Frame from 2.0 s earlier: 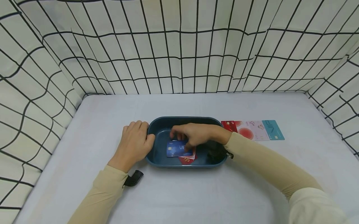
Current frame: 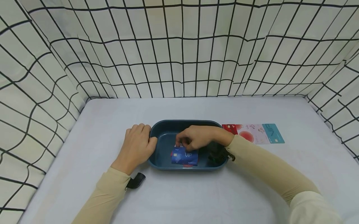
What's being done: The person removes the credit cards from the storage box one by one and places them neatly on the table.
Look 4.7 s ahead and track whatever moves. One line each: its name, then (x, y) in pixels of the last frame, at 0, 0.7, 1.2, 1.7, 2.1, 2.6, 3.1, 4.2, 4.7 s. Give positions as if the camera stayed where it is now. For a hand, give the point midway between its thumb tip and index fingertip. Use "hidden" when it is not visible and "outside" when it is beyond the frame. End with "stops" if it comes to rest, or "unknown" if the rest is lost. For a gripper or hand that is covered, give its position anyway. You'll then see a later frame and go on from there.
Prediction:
blue VIP card: (185, 156) (186, 159) (187, 158) (186, 152) (188, 147) (192, 145) (203, 140) (240, 127) (250, 124)
right hand: (175, 148) (176, 151) (175, 150) (176, 143) (179, 138) (184, 135) (196, 129) (236, 117) (247, 115)

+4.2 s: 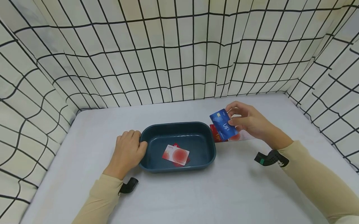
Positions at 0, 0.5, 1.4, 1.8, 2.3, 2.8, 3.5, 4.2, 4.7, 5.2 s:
blue VIP card: (223, 124) (233, 121) (249, 119) (260, 115) (269, 113) (272, 116) (273, 122) stops
right hand: (219, 116) (229, 113) (245, 113) (257, 110) (266, 109) (267, 112) (267, 117) stops

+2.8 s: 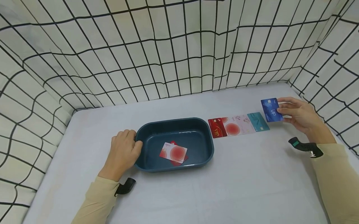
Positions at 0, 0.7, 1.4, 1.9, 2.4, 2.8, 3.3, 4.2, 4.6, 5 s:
blue VIP card: (272, 110) (273, 116) (273, 118) (273, 118) (272, 118) (269, 120) stops
right hand: (268, 105) (267, 110) (268, 112) (268, 113) (268, 112) (271, 111) (269, 108) (252, 109) (242, 112) (231, 115)

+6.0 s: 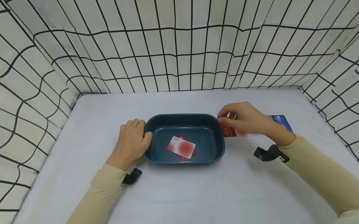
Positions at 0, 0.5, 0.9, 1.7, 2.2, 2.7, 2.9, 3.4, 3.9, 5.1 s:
white card with red circles: (181, 147) (181, 147) (181, 147) (181, 147) (181, 147) (181, 145) (181, 146) (182, 146) (183, 148) (190, 153)
right hand: (212, 121) (195, 130) (187, 135) (179, 141) (175, 141) (174, 142) (174, 142) (175, 141) (175, 142) (180, 146)

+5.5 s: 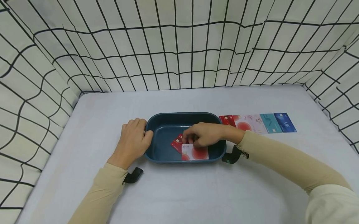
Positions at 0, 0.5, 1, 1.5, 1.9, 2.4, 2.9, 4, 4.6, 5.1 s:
white card with red circles: (195, 152) (195, 152) (195, 149) (198, 145) (202, 142) (212, 135) (224, 131) (243, 131) (240, 138) (237, 143)
right hand: (182, 145) (183, 142) (183, 138) (186, 134) (193, 129) (206, 122) (221, 118) (240, 121) (238, 128) (233, 133)

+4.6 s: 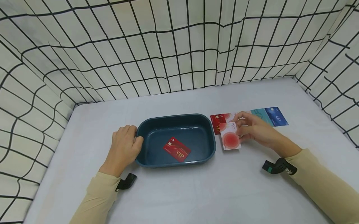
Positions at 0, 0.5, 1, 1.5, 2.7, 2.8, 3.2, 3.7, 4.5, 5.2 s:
white card with red circles: (230, 136) (227, 141) (226, 144) (227, 146) stops
right hand: (227, 126) (224, 132) (223, 135) (224, 137) (224, 136) (224, 136) (223, 132) (211, 125) (181, 134) (169, 145)

